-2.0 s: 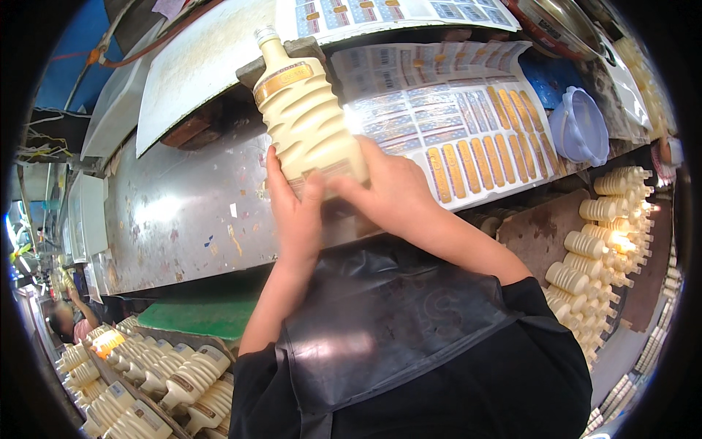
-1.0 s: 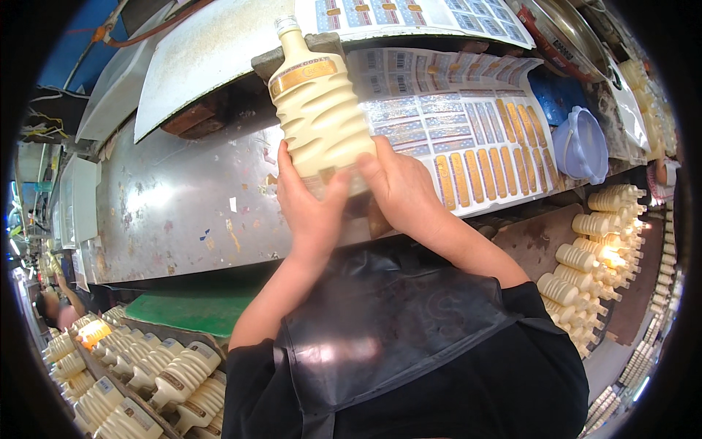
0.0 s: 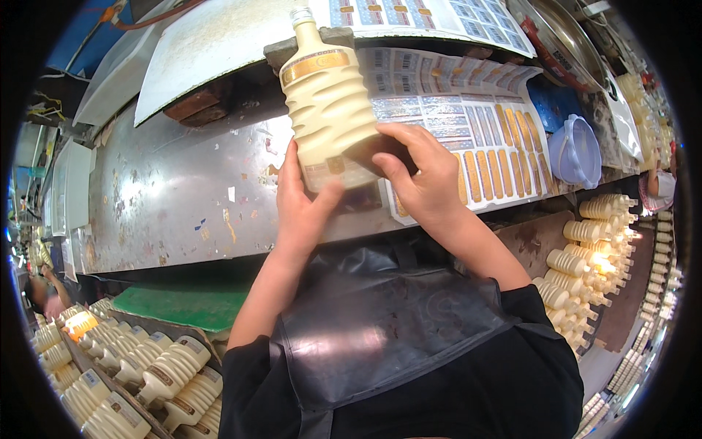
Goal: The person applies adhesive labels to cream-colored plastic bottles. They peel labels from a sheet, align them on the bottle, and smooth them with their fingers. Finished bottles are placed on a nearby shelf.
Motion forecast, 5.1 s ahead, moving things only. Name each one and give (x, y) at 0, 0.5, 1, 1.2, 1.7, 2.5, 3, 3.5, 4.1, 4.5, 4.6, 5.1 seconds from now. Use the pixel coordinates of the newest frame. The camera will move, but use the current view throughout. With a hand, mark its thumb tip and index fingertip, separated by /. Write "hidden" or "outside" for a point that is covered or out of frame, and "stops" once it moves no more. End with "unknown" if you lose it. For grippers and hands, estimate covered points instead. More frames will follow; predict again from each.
brown scraper card: (378, 155) (362, 193) (366, 179) (367, 172) (370, 158) (353, 182) (398, 206) (471, 212) (453, 209) (443, 207) (441, 207) (433, 195)
left hand: (341, 179)/(294, 138) (344, 185)/(295, 138) (337, 179)/(294, 139) (332, 177)/(298, 142) (341, 181)/(296, 143) (332, 182)/(289, 144) (332, 179)/(309, 137) (334, 184)/(306, 137) (395, 229)/(417, 218) (408, 195)/(410, 185) (407, 190)/(407, 182) (406, 196)/(411, 184)
right hand: (381, 149)/(384, 123) (387, 191)/(381, 183) (353, 209)/(340, 194) (343, 211)/(326, 194) (371, 157)/(379, 141) (368, 205)/(353, 193) (372, 148)/(365, 136) (457, 167)/(453, 156) (446, 196)/(445, 185) (431, 167)/(429, 151) (432, 167)/(428, 150) (417, 155)/(414, 143)

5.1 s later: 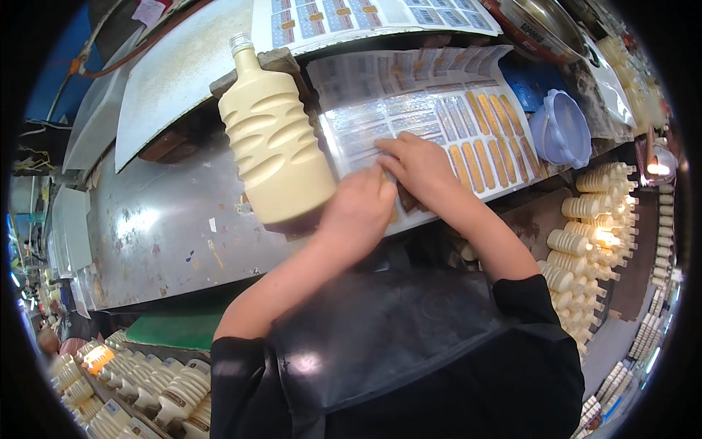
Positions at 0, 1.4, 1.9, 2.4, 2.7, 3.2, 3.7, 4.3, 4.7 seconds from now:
brown scraper card: (409, 199) (443, 217) (382, 180) (328, 126) (341, 121) (340, 122) (345, 128) (337, 143) (342, 130)
silver patterned label strip: (366, 161) (393, 169) (301, 166) (266, 99) (274, 97) stops
left hand: (379, 205)/(382, 193) (377, 191)/(381, 172) (286, 184)/(297, 148) (233, 106)/(233, 96) (242, 103)/(238, 98) (242, 107)/(237, 101) (239, 120)/(238, 101) (239, 110)/(244, 100) (251, 120)/(249, 105)
right hand: (387, 161)/(384, 148) (399, 163)/(387, 167) (303, 151)/(321, 156) (283, 81)/(297, 86) (296, 77)/(306, 82) (300, 76)/(310, 80) (300, 77)/(297, 80) (284, 93)/(302, 84) (288, 81)/(299, 81)

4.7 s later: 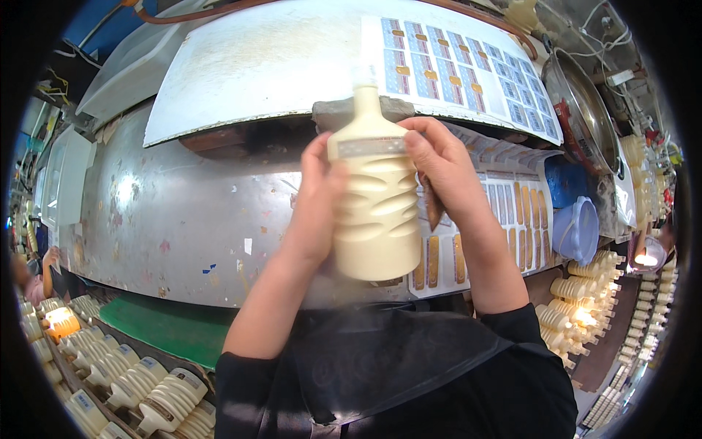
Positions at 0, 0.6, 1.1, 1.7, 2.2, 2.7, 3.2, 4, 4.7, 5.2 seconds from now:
brown scraper card: (432, 203) (420, 206) (418, 204) (440, 203) (426, 209) (427, 208) (429, 216) (420, 218) (418, 218) (432, 239)
silver patterned label strip: (371, 146) (381, 147) (385, 146) (381, 150) (372, 151) (366, 151) (360, 153) stops
left hand: (347, 161)/(335, 135) (392, 192)/(341, 143) (394, 194)/(342, 143) (377, 193)/(332, 140) (339, 143)/(331, 132) (343, 154)/(328, 131) (355, 163)/(322, 128) (311, 145)/(329, 135) (318, 148)/(330, 136) (338, 175)/(326, 148)
right hand: (401, 137)/(398, 134) (383, 150)/(407, 128) (376, 146)/(411, 132) (419, 139)/(399, 132) (401, 141)/(391, 133) (404, 142)/(389, 133) (413, 152)/(399, 137) (394, 149)/(396, 137) (389, 150)/(397, 138) (421, 170)/(406, 152)

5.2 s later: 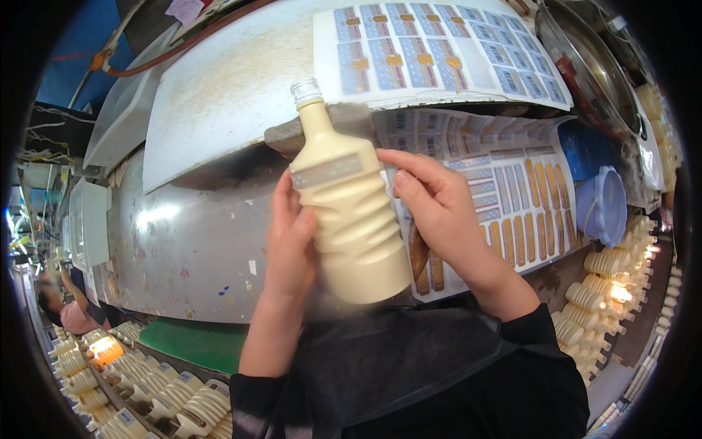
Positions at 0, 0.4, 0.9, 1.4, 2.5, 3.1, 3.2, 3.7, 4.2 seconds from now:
cream ribbed bottle: (344, 206) (348, 204) (355, 200) (350, 205) (350, 203) (350, 203) (347, 204) (349, 175) (351, 207)
brown scraper card: (418, 250) (418, 249) (421, 226) (411, 213) (417, 194) (347, 177) (326, 189) (331, 167) (337, 145)
silver patterned label strip: (327, 171) (330, 168) (350, 159) (341, 163) (342, 164) (341, 164) (347, 161) (352, 160) (339, 165)
left hand: (304, 199)/(301, 165) (337, 215)/(313, 173) (356, 209)/(310, 169) (300, 166)/(304, 152) (291, 165)/(300, 151) (295, 166)/(309, 152) (292, 166)/(308, 152) (278, 169)/(310, 151) (297, 155)/(315, 149)
right hand: (395, 175)/(379, 156) (393, 175)/(378, 151) (399, 169)/(386, 151) (366, 147)/(372, 142) (393, 128)/(386, 126) (374, 185)/(358, 162) (367, 197)/(347, 178) (322, 242)/(296, 224) (348, 142)/(337, 107)

